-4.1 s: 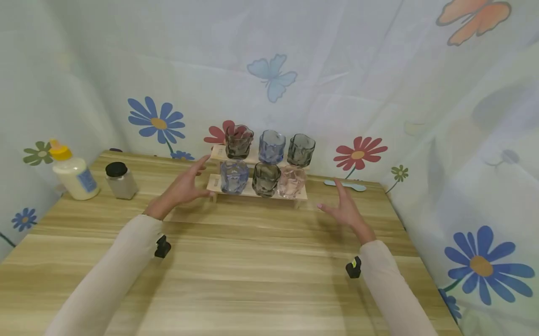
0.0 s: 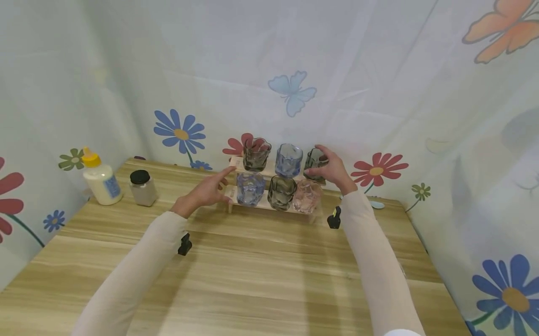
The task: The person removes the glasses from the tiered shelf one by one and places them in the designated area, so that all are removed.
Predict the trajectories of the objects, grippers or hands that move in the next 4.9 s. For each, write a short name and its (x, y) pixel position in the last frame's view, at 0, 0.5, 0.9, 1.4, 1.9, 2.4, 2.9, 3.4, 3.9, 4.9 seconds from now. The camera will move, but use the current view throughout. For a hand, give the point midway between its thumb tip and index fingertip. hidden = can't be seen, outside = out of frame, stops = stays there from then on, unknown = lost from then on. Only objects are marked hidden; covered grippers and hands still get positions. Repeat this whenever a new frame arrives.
smoky gray-green glass: (317, 163) (317, 164) (320, 164) (326, 166) (334, 172) (341, 178) (344, 189) (346, 197) (346, 208) (343, 227)
right hand: (305, 158) (305, 158) (308, 157) (315, 158) (322, 165) (328, 171) (331, 181) (334, 189) (334, 200) (330, 219)

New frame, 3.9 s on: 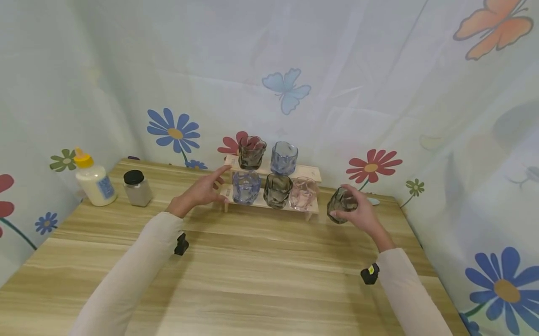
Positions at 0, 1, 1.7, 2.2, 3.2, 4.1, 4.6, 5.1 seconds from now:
smoky gray-green glass: (342, 205) (339, 224) (340, 227) stops
right hand: (330, 197) (326, 217) (326, 220) (326, 221) (328, 217) (321, 189) (315, 176) (303, 169)

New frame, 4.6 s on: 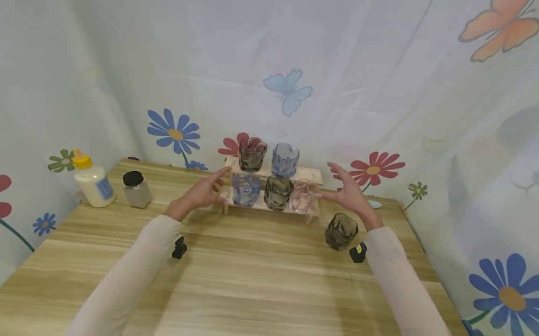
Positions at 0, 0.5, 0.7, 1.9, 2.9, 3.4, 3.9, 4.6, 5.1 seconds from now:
translucent blue glass: (285, 160) (285, 160) (285, 160) (285, 161) (283, 160) (283, 160) (284, 160) (289, 159) (298, 160)
right hand: (316, 178) (305, 171) (301, 168) (280, 157) (272, 156) (272, 156) (271, 156) (278, 155) (285, 155)

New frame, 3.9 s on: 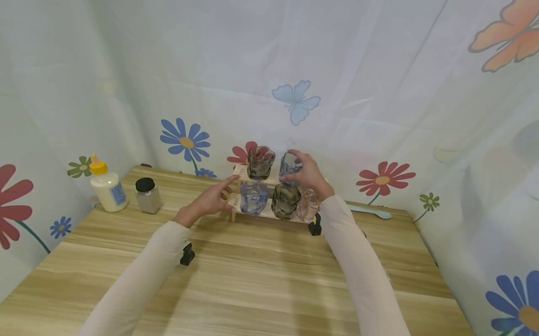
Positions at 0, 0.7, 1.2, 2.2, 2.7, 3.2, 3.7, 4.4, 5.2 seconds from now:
translucent blue glass: (291, 168) (297, 167) (305, 168) (324, 174) (337, 181) (347, 188) (359, 196) (373, 209) (385, 223)
right hand: (279, 164) (285, 163) (293, 163) (312, 168) (324, 175) (334, 182) (346, 190) (360, 201) (374, 214)

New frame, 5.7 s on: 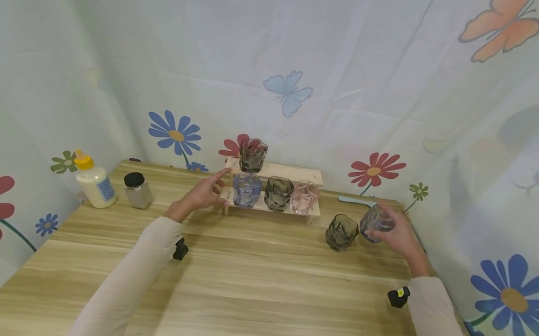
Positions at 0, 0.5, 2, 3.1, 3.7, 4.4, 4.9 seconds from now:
translucent blue glass: (376, 224) (374, 231) (370, 235) stops
right hand: (364, 215) (360, 223) (358, 226) (328, 179) (305, 166) (294, 161) (287, 158)

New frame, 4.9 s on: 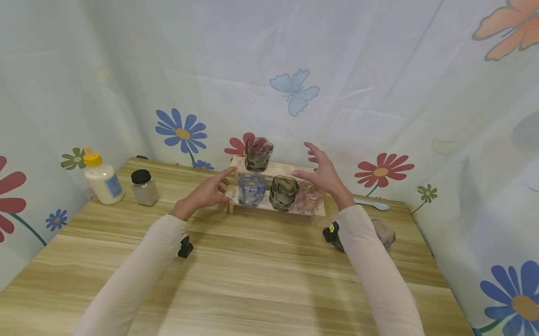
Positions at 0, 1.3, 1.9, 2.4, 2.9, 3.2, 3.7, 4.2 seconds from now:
right hand: (293, 158) (270, 154) (260, 153) (253, 150) (249, 150) stops

